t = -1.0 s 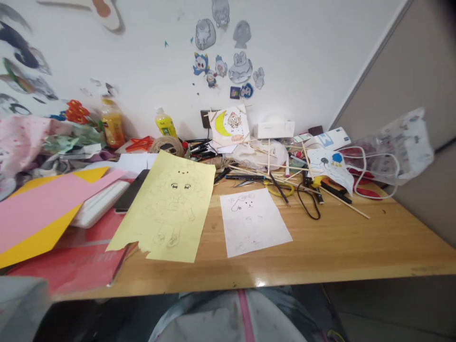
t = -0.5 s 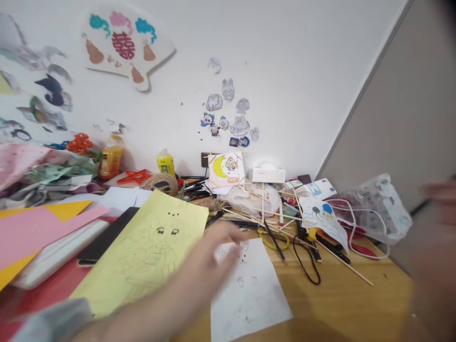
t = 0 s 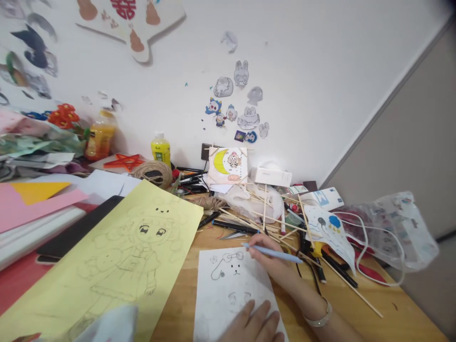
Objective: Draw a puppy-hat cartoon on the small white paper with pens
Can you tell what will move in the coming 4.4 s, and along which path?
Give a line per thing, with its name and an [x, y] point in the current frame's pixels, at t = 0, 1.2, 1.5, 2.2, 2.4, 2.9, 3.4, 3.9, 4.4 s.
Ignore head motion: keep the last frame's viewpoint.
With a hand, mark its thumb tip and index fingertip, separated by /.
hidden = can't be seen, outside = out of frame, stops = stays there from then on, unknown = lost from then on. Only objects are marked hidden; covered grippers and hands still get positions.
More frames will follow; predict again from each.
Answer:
small white paper with puppy sketch: hidden [228, 305] [229, 301] [237, 307] [229, 309] [227, 315] [227, 319] stops
light blue pen: [272, 253] [276, 256] [275, 256] [268, 265] [271, 266] [265, 276] stops
right hand: [250, 250]/[251, 250] [251, 247]/[261, 262] [253, 245]/[255, 252] [242, 259]/[251, 268] [242, 259]/[254, 274] [237, 264]/[248, 282] [239, 265]/[249, 282] [238, 267]/[247, 284] [236, 266]/[246, 285]

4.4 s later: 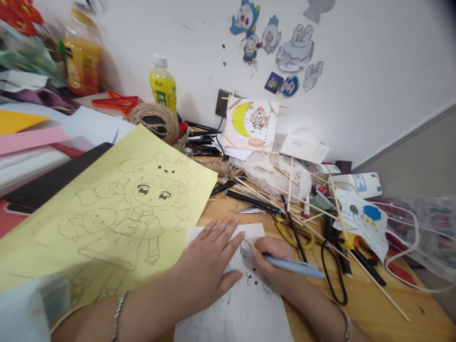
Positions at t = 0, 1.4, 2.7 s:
light blue pen: [285, 264] [288, 269] [293, 275]
right hand: [251, 245]/[260, 265] [252, 251]/[262, 271] [254, 261]/[268, 282]

